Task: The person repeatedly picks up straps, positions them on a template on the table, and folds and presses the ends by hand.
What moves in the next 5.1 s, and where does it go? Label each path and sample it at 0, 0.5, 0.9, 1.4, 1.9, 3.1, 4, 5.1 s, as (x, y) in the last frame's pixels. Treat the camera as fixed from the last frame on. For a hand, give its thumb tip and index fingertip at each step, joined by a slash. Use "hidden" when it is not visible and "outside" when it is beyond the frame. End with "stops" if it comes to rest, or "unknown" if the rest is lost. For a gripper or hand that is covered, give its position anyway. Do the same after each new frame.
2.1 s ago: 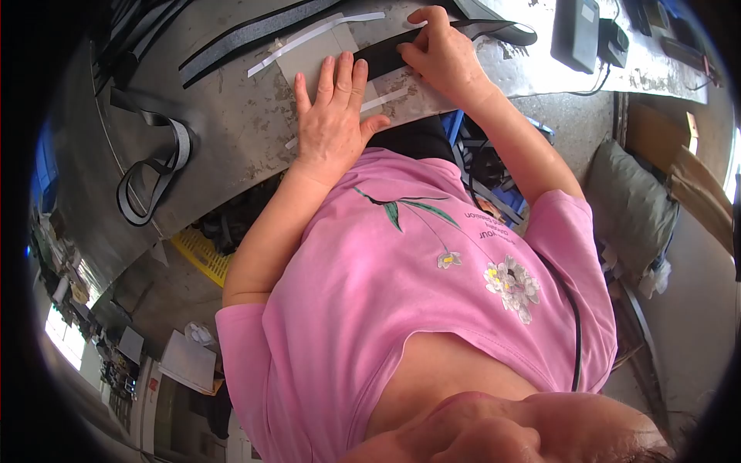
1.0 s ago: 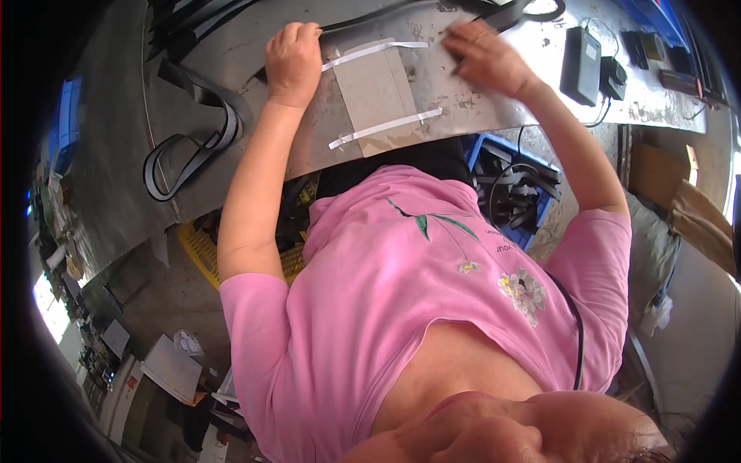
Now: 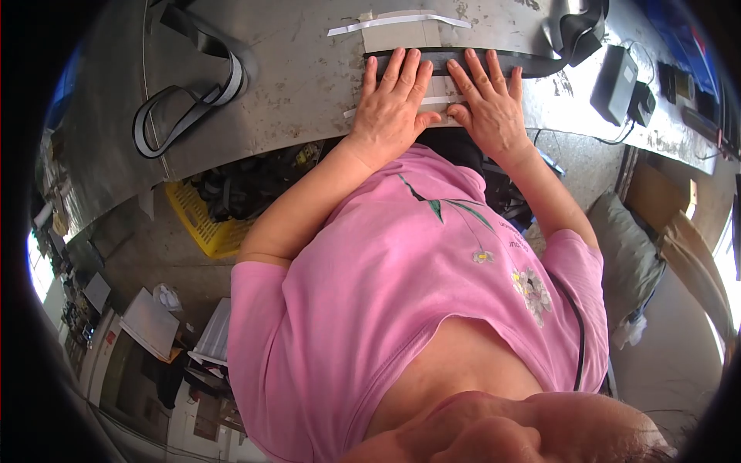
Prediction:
black strap with gray stripe: (553, 65) (548, 65) (543, 65) (541, 64) (539, 63) (543, 68) (546, 57) (536, 54)

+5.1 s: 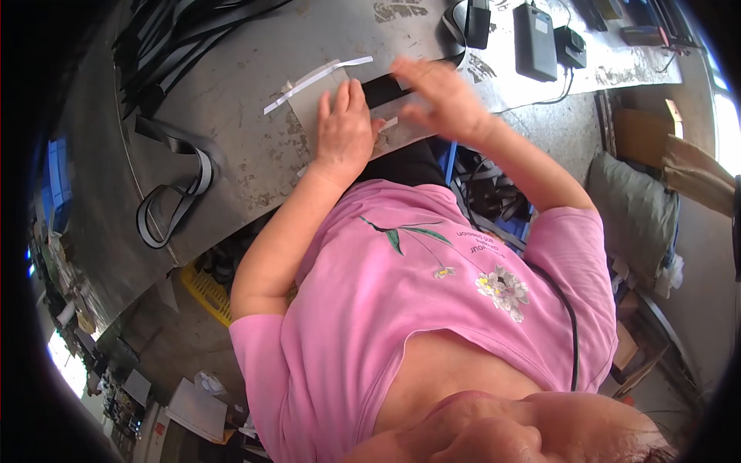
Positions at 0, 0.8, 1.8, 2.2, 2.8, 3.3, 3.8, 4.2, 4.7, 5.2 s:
black strap with gray stripe: (454, 58) (290, 126) (277, 27) hidden hidden hidden hidden hidden hidden hidden
black strap with gray stripe: (183, 208) (183, 208) (183, 208) (183, 208) (221, 236) (270, 54) (408, 36) (429, 32) (457, 39) (456, 39)
left hand: (376, 123)/(365, 89) (163, 203)/(160, 195) (149, 113)/(131, 101) (140, 293)/(137, 308) (174, 259)/(168, 257) (222, 214)/(208, 209) (338, 147)/(321, 124) (340, 144)/(338, 123) (378, 163)/(350, 129) (376, 161)/(349, 129)
right hand: (405, 108)/(396, 69) (536, 98)/(525, 90) outside (370, 21)/(367, 22) (263, 195)/(248, 191) (337, 26)/(344, 44) (477, 29)/(457, 34) (429, 80)/(419, 57) (398, 144)/(371, 114) unknown

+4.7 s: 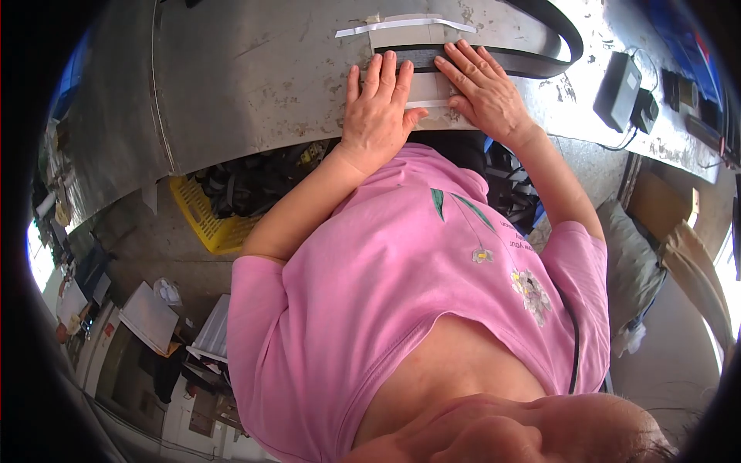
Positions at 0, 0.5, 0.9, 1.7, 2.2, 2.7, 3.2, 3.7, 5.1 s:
black strap with gray stripe: (570, 35) (571, 35) (570, 33) (573, 37) (570, 40) (563, 40) (558, 40) (558, 34) outside
left hand: (424, 110)/(409, 64) (423, 108)/(407, 63) (424, 105)/(411, 61) (421, 89)/(408, 46) (432, 52)/(414, 49) (443, 75)/(428, 42) (446, 84)/(428, 40) (442, 104)/(435, 52) outside

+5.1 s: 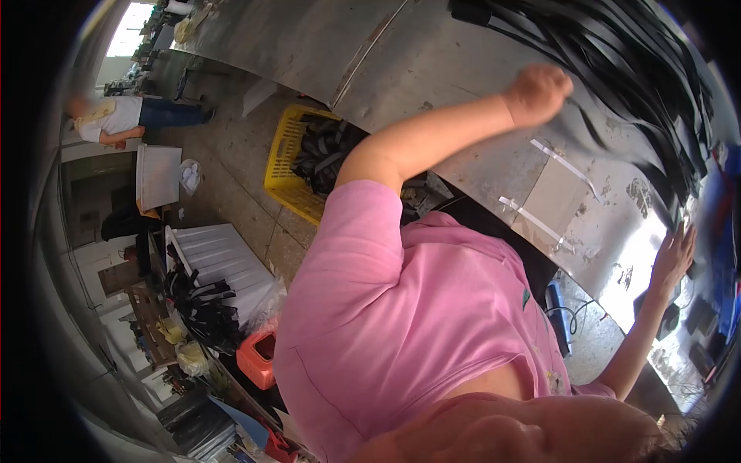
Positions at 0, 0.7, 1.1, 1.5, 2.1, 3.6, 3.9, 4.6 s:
black strap with gray stripe: (648, 174) (636, 271) (640, 280) (643, 282) (638, 277) (648, 263) (642, 260) (648, 277)
left hand: (557, 98)/(560, 94) (288, 89)/(264, 86) (241, 91)/(220, 92) (224, 57)/(210, 60) (562, 222)/(580, 199) (543, 219)/(558, 185) (548, 224)/(564, 190) (552, 240)/(571, 205)
right hand: (673, 232)/(686, 220) (582, 228)/(596, 199) (595, 226)/(603, 199) (595, 230)/(605, 202) (601, 234)/(607, 206) (572, 208)/(582, 180) (573, 213)/(585, 187) (592, 203)/(592, 202)

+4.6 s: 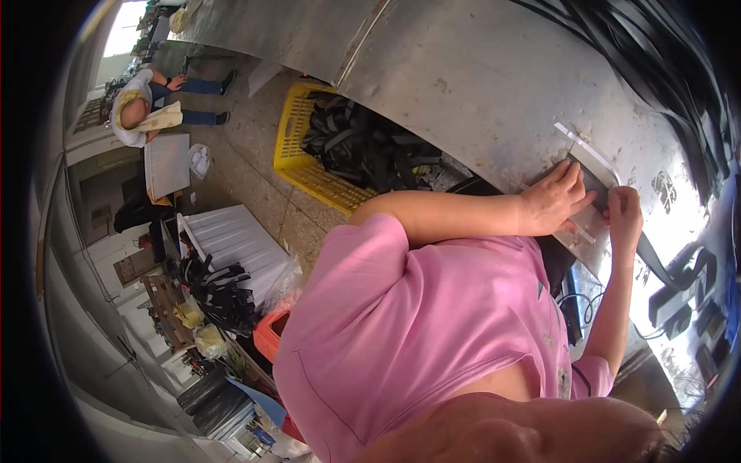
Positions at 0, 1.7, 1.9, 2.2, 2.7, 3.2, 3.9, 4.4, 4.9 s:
black strap with gray stripe: (665, 275) hidden hidden (650, 255) (662, 259) (668, 257) stops

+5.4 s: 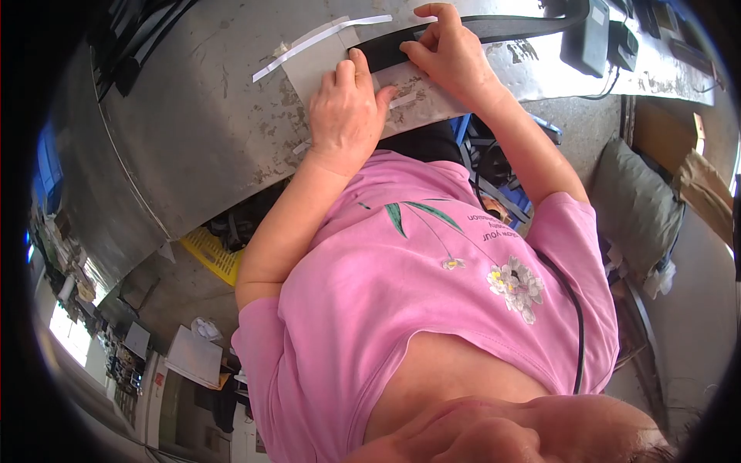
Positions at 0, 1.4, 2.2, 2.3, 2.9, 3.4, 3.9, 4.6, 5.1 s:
black strap with gray stripe: (553, 25) (510, 7) outside hidden hidden hidden hidden hidden hidden
tangled bunch of black and gray straps: (232, 226) (232, 226) (232, 226) (232, 226) (232, 226) (232, 226) (260, 222) (249, 298) (209, 308)
left hand: (391, 94)/(358, 55) (367, 58)/(351, 40) (136, 28)/(138, 19) unknown
right hand: (406, 48)/(422, 14) outside unknown

